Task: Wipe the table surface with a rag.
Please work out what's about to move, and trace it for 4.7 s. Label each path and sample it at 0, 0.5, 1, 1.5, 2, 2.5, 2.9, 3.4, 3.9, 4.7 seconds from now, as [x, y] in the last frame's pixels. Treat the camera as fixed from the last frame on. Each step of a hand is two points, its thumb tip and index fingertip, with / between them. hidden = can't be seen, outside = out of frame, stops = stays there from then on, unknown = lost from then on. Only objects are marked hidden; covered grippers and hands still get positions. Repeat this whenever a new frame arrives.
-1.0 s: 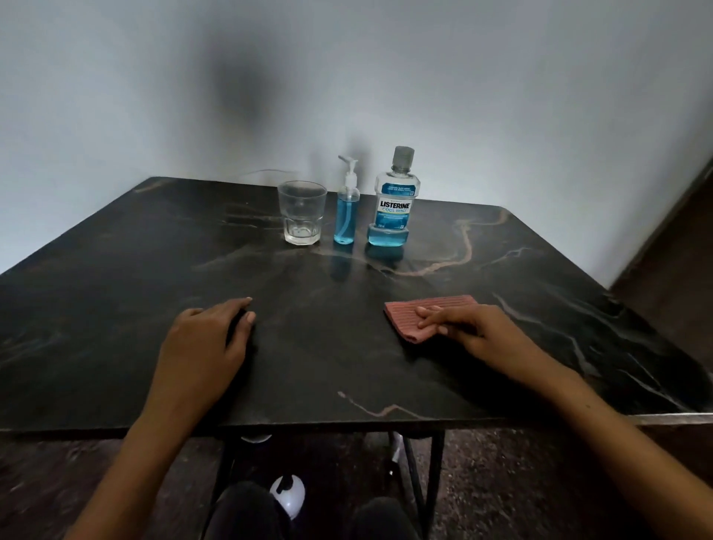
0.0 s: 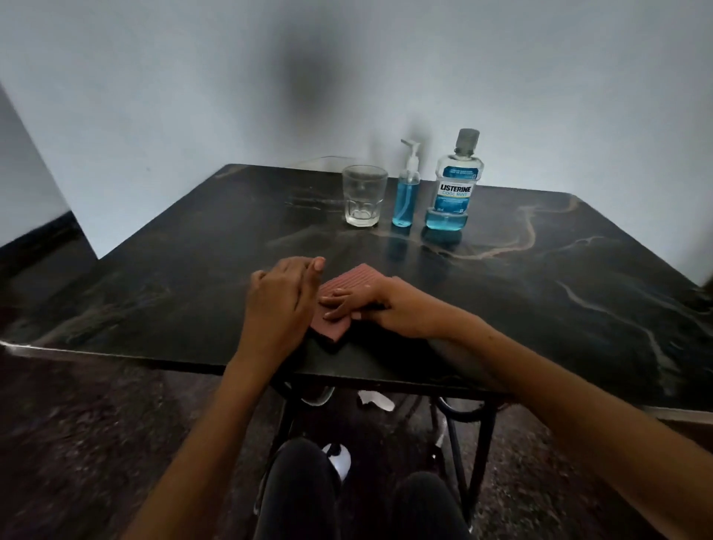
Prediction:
pink folded rag: [349, 298] [440, 334] [530, 251] [434, 201] [368, 199] [300, 189] [310, 190] [313, 221] [315, 212] [319, 210]
left hand: [318, 261]/[318, 273] [333, 280]/[326, 290] [382, 275]/[376, 276] [438, 224]/[427, 211] [351, 189]/[350, 182] [299, 178]/[297, 170] [297, 180]/[295, 172] [296, 239]/[301, 230] [300, 225]/[305, 215] [329, 227]/[321, 203]
right hand: [356, 318]/[332, 314] [464, 347]/[436, 351] [533, 229]/[514, 223] [434, 204]/[430, 199] [377, 219]/[383, 212] [313, 209]/[316, 204] [322, 208]/[329, 205] [316, 237]/[312, 227] [316, 227]/[313, 215] [349, 236]/[343, 215]

